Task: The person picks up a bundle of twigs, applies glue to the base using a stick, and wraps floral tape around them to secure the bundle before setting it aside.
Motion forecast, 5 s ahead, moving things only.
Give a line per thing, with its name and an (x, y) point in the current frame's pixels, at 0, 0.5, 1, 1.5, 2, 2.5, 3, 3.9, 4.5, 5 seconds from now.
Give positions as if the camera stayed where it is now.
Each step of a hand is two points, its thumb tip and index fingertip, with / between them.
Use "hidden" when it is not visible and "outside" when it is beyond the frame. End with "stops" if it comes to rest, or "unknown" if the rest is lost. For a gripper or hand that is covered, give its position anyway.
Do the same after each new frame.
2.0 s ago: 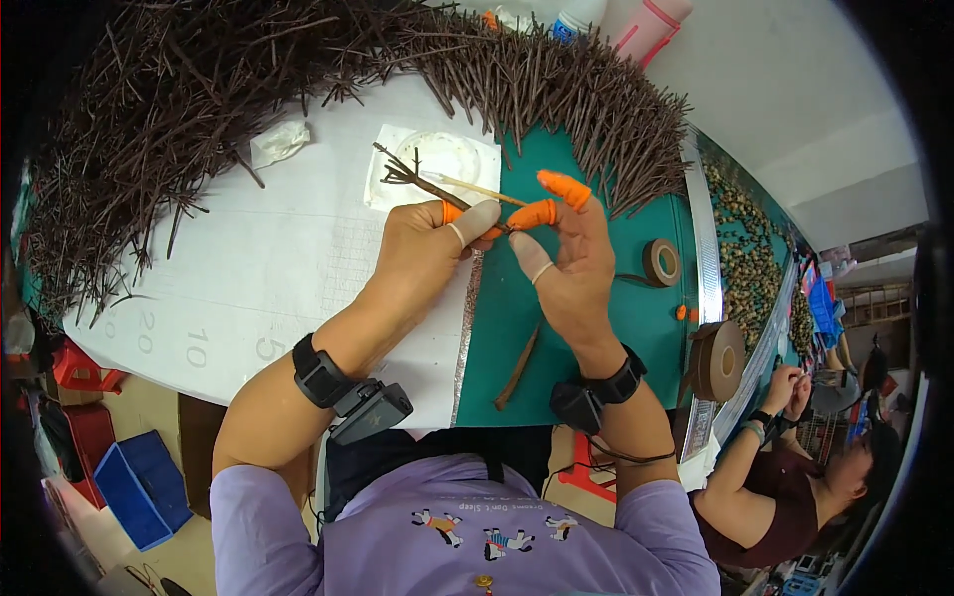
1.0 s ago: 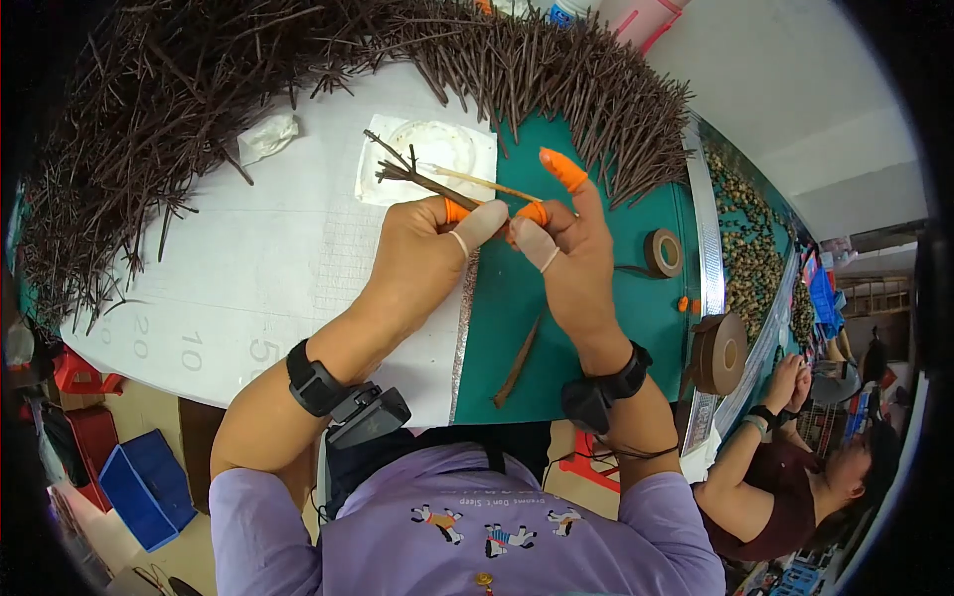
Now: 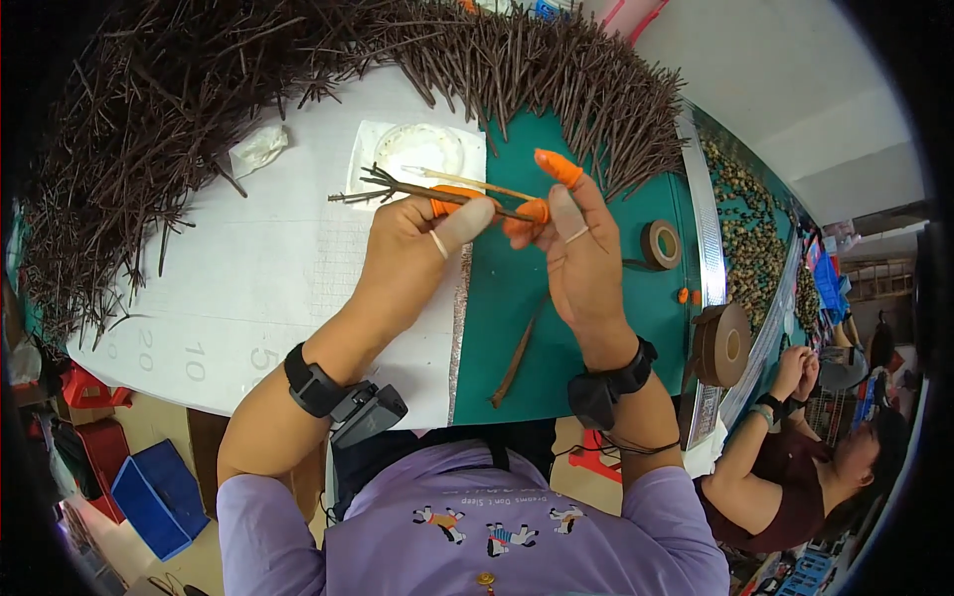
brown twig bundle: (432, 195) (431, 201) (433, 199) (438, 187) (420, 173) (301, 188) (237, 262) stops
left hand: (483, 205)/(491, 206) (492, 218)/(493, 215) (483, 214)/(490, 199) (469, 195)/(485, 189) (457, 175)/(465, 186) (323, 223)/(319, 238) (244, 259)/(217, 262) (489, 166)/(543, 175) (410, 150)/(499, 161) (418, 151)/(497, 161)
right hand: (548, 199)/(539, 163) (536, 209)/(542, 162) (549, 198)/(541, 163) (555, 203)/(557, 161) (556, 205)/(556, 163) (616, 168)/(618, 142) (628, 174)/(631, 157) (629, 180)/(635, 139) (623, 177)/(638, 141) (599, 177)/(613, 140)

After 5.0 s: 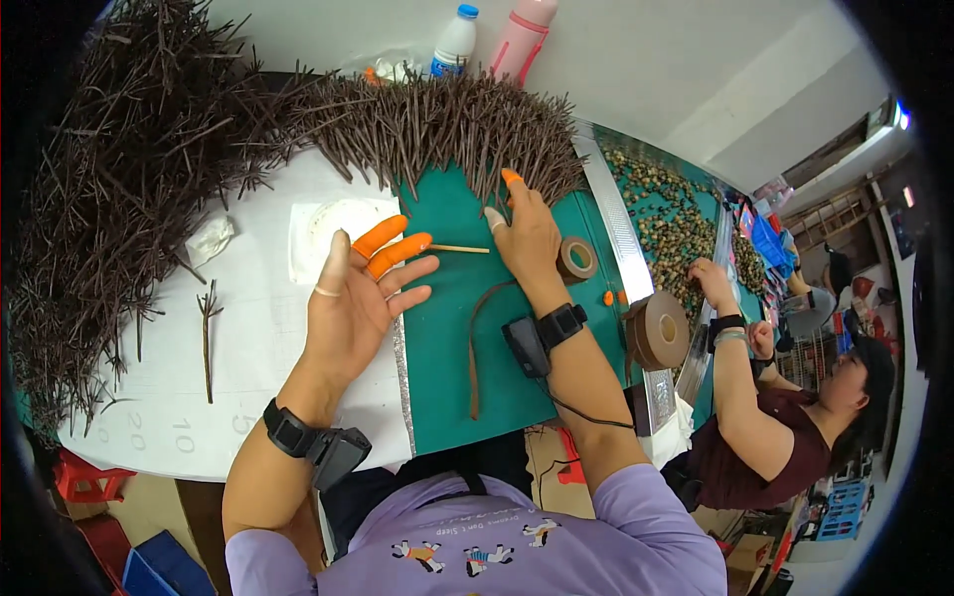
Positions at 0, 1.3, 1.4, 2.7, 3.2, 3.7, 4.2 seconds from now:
brown twig bundle: hidden (350, 235) (348, 233) (359, 230) (405, 259) (412, 261) (402, 256)
left hand: (337, 228)/(405, 221) (387, 247)/(414, 234) (377, 244)/(408, 232) (363, 244)/(400, 251) (412, 264)/(436, 276) (418, 274)/(437, 286) (410, 269)/(426, 273)
right hand: (508, 211)/(513, 175) (433, 270)/(445, 212) (434, 269)/(445, 212) (480, 239)/(455, 226) (461, 252)/(435, 230) stops

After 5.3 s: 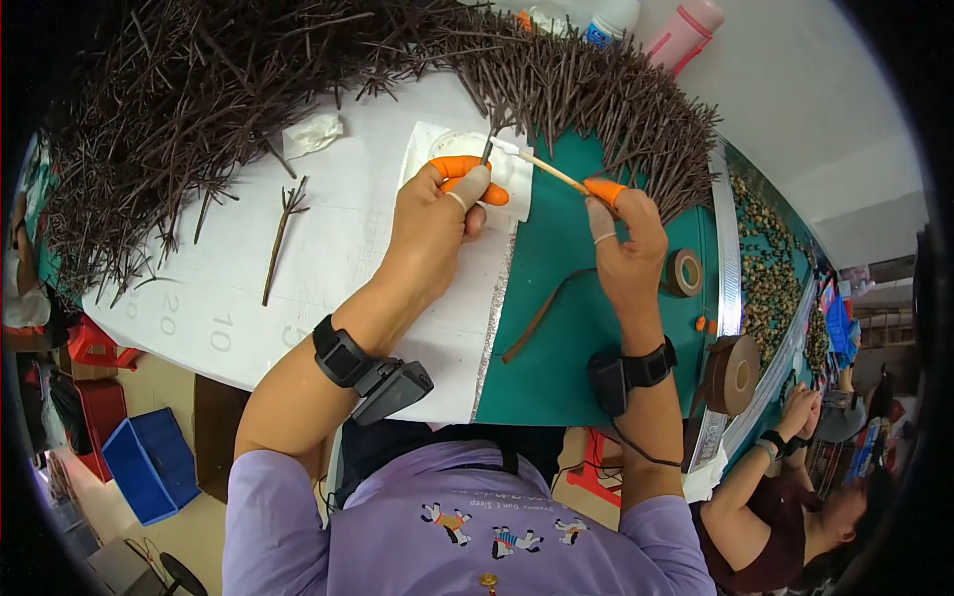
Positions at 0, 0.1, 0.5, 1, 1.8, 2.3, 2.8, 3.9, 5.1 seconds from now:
brown twig bundle: (486, 158) (492, 161) (490, 161) (490, 164) (473, 152) (469, 157) (470, 147) (438, 204) (447, 266)
wooden glue stick: (559, 174) (561, 173) (562, 174) (560, 176) (553, 188) stops
small brown floral tape roll: (683, 273) (683, 273) (683, 273) (683, 273) (683, 273) (683, 273) (683, 273) (675, 255) (692, 258)
brown floral tape strip: (538, 314) (538, 314) (538, 314) (538, 314) (538, 314) (538, 314) (538, 314) (578, 264) (578, 428)
left hand: (481, 170)/(481, 169) (486, 175)/(487, 174) (485, 177)/(491, 177) (487, 176)/(489, 175) (465, 161)/(475, 162) (468, 164)/(475, 161) (475, 159)/(478, 158) (455, 244)/(446, 220) (515, 359)/(497, 313)
right hand: (597, 208)/(600, 189) (598, 206)/(602, 187) (604, 209)/(608, 192) (602, 207)/(606, 191) (587, 208)/(587, 184) (609, 206)/(582, 188) (547, 307)/(536, 282) (686, 265)/(681, 229) (565, 359)/(524, 322)

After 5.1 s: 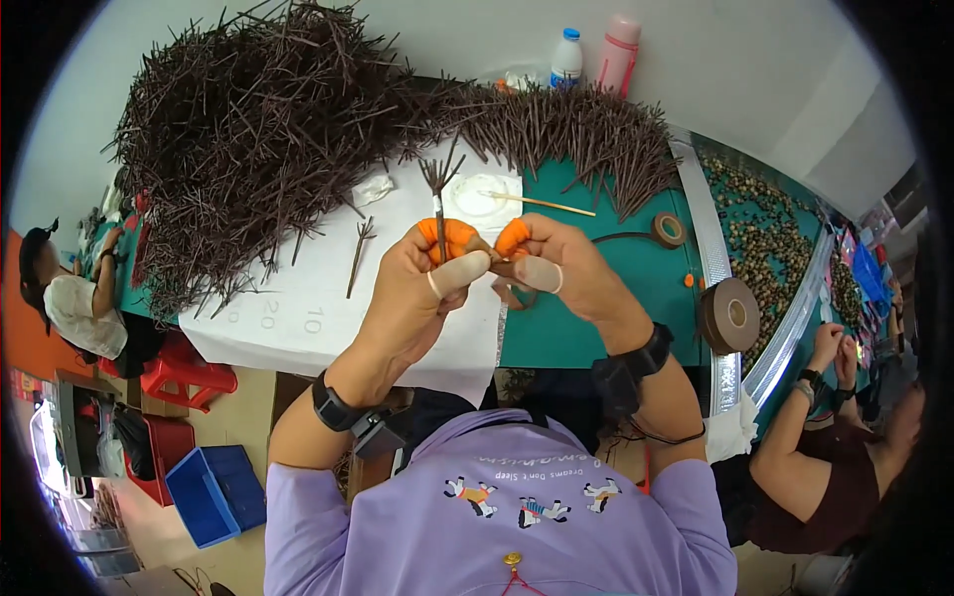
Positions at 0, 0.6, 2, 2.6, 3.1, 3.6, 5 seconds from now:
brown twig bundle: (440, 218) (501, 206) (516, 211) (525, 224) (521, 223) (531, 225) (524, 216)
brown floral tape strip: (504, 271) (584, 264) (543, 230) (537, 233) (534, 235) (542, 241) (537, 232)
left hand: (480, 259)/(470, 241) (532, 224)/(524, 215) (513, 221)/(515, 224) (521, 225)/(522, 230) (517, 220)/(518, 236) (521, 223)/(527, 247) (516, 218)/(517, 223)
right hand: (513, 262)/(497, 258) (648, 276)/(657, 254) (549, 224)/(547, 224) (543, 228)/(540, 227) (540, 231)/(536, 225) (538, 234)/(536, 223) (539, 222)/(535, 224)

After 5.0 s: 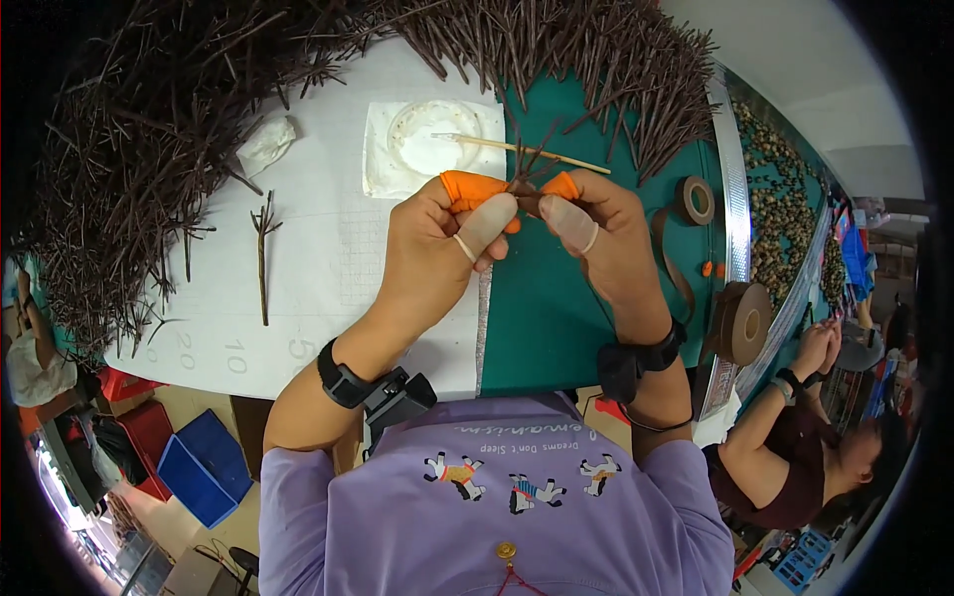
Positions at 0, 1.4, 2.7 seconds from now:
brown twig bundle: (517, 194) (386, 129) (506, 186)
left hand: (506, 201)/(505, 201) (378, 129)/(398, 148) (502, 199)/(490, 198)
right hand: (545, 210)/(534, 203) (579, 272)/(577, 236) (533, 208)/(529, 192)

